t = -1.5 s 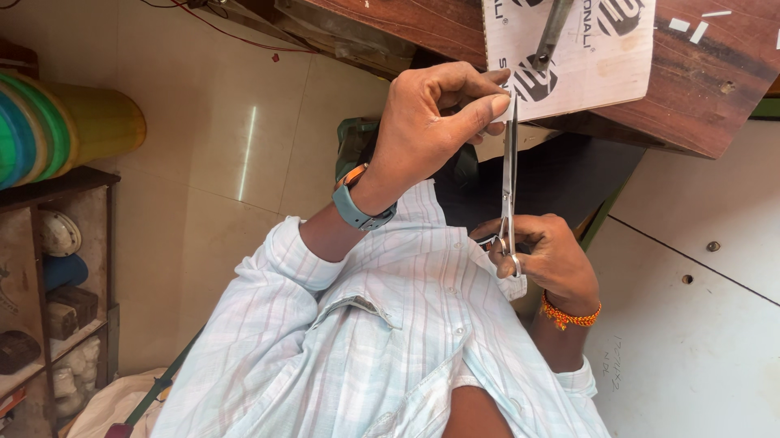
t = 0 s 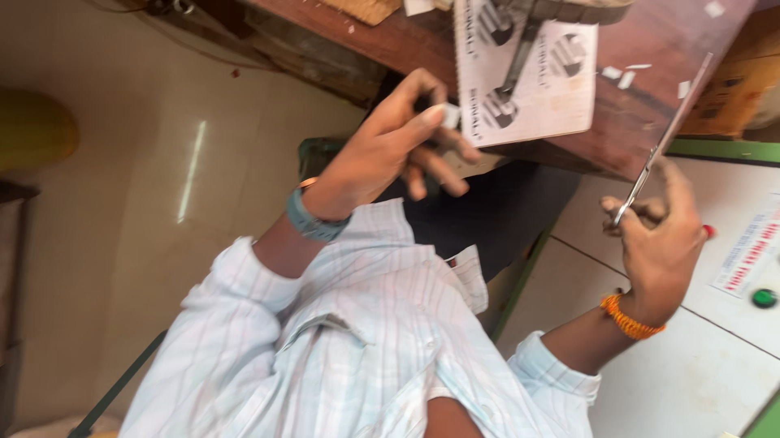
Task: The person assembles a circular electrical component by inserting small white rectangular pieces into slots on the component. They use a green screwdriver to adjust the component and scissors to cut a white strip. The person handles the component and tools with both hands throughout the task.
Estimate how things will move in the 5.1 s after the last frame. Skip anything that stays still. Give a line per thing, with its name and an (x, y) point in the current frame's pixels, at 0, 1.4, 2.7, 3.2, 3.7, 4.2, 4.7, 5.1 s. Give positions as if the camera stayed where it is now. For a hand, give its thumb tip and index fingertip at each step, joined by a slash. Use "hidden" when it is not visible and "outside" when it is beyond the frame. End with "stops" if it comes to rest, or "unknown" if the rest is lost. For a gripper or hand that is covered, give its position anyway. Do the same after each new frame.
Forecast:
silver metal scissors: (652, 161) (675, 73) stops
small white insulation paper piece: (450, 116) (491, 150) (481, 143) (483, 143) (463, 140) (455, 140) (465, 132) (484, 151)
left hand: (438, 106)/(438, 110) (484, 150)/(485, 145) (473, 142)/(476, 135) (474, 146)/(483, 126) (457, 141)/(463, 130) (451, 136)/(460, 128) (465, 133)/(463, 125) (485, 158)/(483, 143)
right hand: (607, 204)/(636, 176) (498, 163)/(505, 150) (486, 144)/(495, 141) (481, 143)/(496, 139) (473, 143)/(475, 137) (464, 144)/(468, 133) (476, 140)/(474, 127) (490, 142)/(496, 123)

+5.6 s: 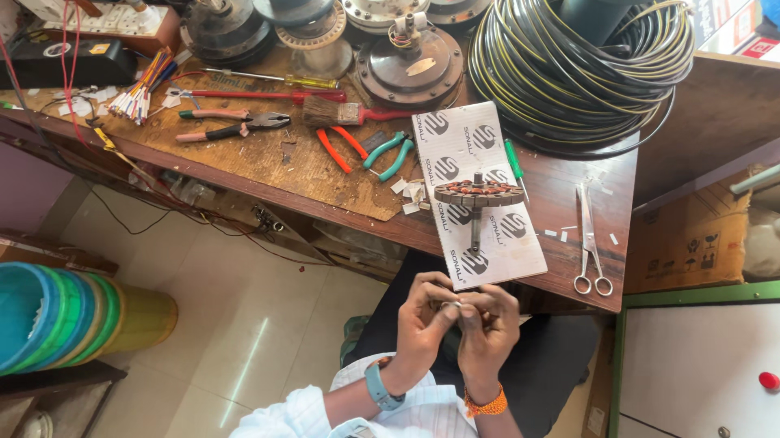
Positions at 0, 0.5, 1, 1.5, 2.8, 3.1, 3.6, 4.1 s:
small white insulation paper piece: (452, 304) (462, 295) (442, 305) (453, 317) (450, 288) (440, 289) (438, 307) (515, 321)
left hand: (456, 303)/(457, 299) (455, 296)/(459, 281) (438, 306)/(439, 302) (448, 316)/(450, 315) (439, 288)/(435, 279) (436, 285)/(432, 276) (426, 308)/(429, 294) (414, 287)/(408, 270)
right hand: (469, 302)/(483, 287) (465, 298)/(475, 287) (446, 312)/(448, 298) (452, 322)/(459, 317) (449, 292)/(455, 284) (444, 296)/(446, 296) (446, 306)/(445, 311) (494, 307)/(498, 310)

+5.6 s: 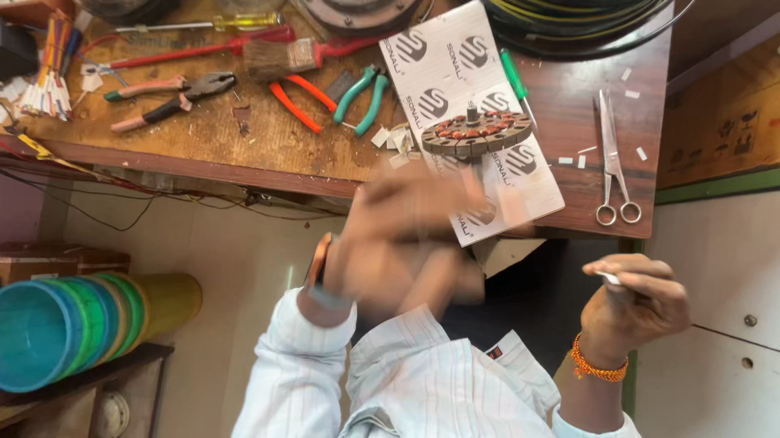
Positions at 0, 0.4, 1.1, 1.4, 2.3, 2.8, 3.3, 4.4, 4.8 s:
circular copper-wound stator with shaft: (477, 135) (480, 151) (475, 133) (474, 134) (470, 137) (478, 137) (474, 141) (480, 150) (483, 147)
small white insulation paper piece: (608, 279) (590, 235) (502, 139) (498, 139) (496, 140) (511, 143) (492, 143) stops
left hand: (472, 286)/(479, 215) (487, 155)/(517, 96) (486, 148)/(488, 52) (486, 143)/(488, 115) (487, 143)/(487, 121) (495, 145)/(490, 120) (493, 152)/(491, 114) (488, 164)/(492, 136) (493, 159)/(481, 149)
right hand: (609, 268)/(626, 272) (591, 227)/(599, 225) (511, 140)/(511, 132) (510, 137)/(508, 136) (509, 144)/(510, 136) (512, 142)/(526, 143) (501, 144)/(507, 141) (502, 156)/(501, 148) (500, 152)/(498, 145)

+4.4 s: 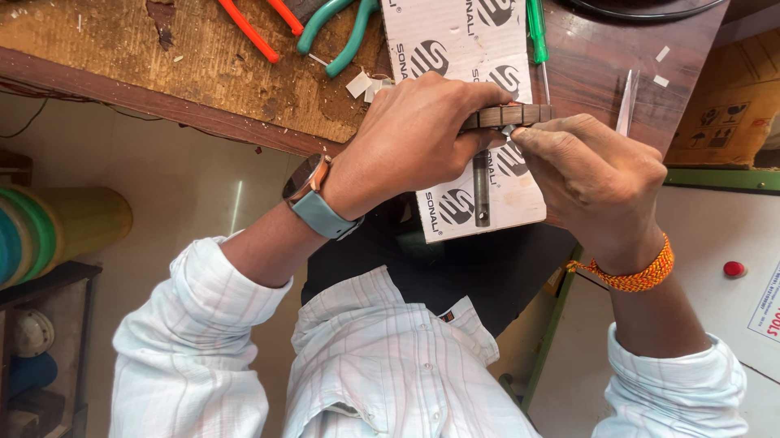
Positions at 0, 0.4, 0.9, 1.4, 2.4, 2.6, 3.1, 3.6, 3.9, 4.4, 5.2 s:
circular copper-wound stator with shaft: (490, 119) (494, 115) (496, 114) (496, 111) (502, 101) (501, 101) (499, 109) (493, 113) (482, 103) (488, 90) (514, 116)
small white insulation paper piece: (508, 131) (510, 126) (517, 129) (516, 124) hidden hidden (517, 109) (693, 102) hidden hidden hidden
left hand: (496, 140)/(508, 103) (502, 133)/(489, 116) (495, 127)/(484, 118) (500, 124)/(485, 124) (509, 114)/(478, 105) (510, 116)/(481, 107) (503, 116)/(473, 100) (496, 122)/(482, 102) (483, 129)/(483, 90) (484, 110)/(501, 53) (514, 153)/(550, 91)
right hand: (519, 137)/(524, 129) (519, 131)/(522, 126) (525, 134)/(527, 126) (536, 132)/(529, 128) (531, 114)/(523, 109) (525, 120)/(515, 103) (524, 116)/(530, 100) (681, 106)/(727, 57) (526, 130)/(535, 118) (510, 116)/(509, 112) (509, 153)/(522, 162)

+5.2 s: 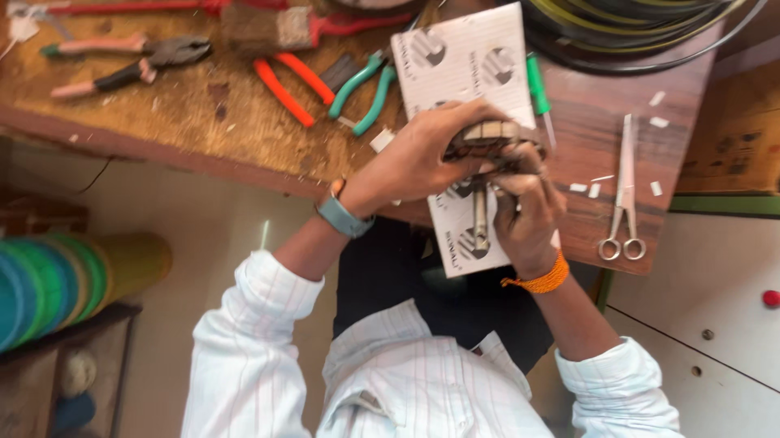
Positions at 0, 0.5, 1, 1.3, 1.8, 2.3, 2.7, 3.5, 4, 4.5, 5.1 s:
circular copper-wound stator with shaft: (487, 141) (488, 151) (491, 148) (494, 148) (494, 152) (492, 153) (491, 152) (481, 174) (483, 176) stops
small white insulation paper piece: hidden hidden hidden (574, 159) (567, 184) (555, 178) (546, 173) (551, 242) (488, 256) (495, 245) (462, 243)
left hand: (491, 168)/(511, 122) (476, 164)/(493, 138) (495, 164)/(501, 130) (488, 158)/(500, 126) (497, 158)/(502, 132) (497, 162)/(496, 139) (499, 159)/(490, 144) (475, 201)/(504, 170) (483, 235)/(503, 165) (475, 240)/(494, 178) (457, 257)/(468, 232)
right hand: (493, 173)/(504, 179) (482, 184)/(497, 195) (571, 186)/(562, 177) (575, 153)/(569, 147) (558, 183)/(555, 174) (546, 178)/(558, 171) (553, 174)/(556, 169) (555, 240)/(563, 232) (498, 257)/(494, 247) (505, 247)/(506, 245) (473, 241)/(473, 238)

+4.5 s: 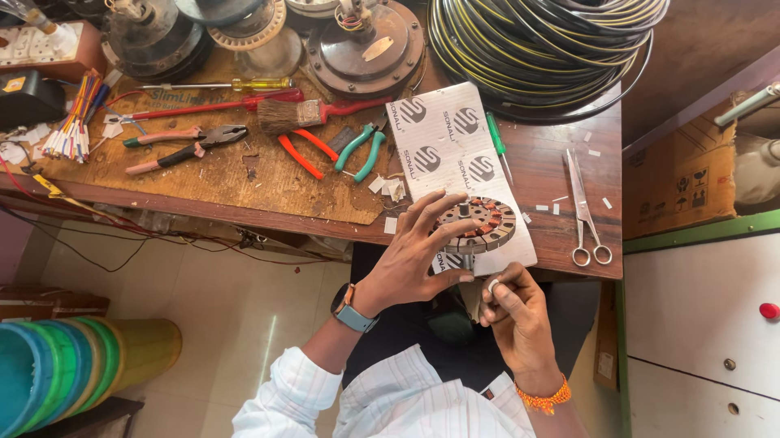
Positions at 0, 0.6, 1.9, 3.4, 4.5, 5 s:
circular copper-wound stator with shaft: (469, 225) (469, 227) (474, 232) (461, 198) (455, 196) (465, 200)
small white insulation paper piece: (492, 286) (460, 285) (579, 281) (494, 202) (474, 196) (480, 205)
left hand: (472, 282)/(478, 224) (456, 298)/(461, 272) (458, 239)/(476, 212) (470, 207)/(468, 172) (473, 202)/(476, 171) (472, 210)/(478, 192)
right hand: (501, 286)/(503, 286) (471, 284)/(471, 282) (584, 283)/(586, 276) (494, 196)/(491, 190) (483, 199)/(482, 193) (492, 204)/(492, 198)

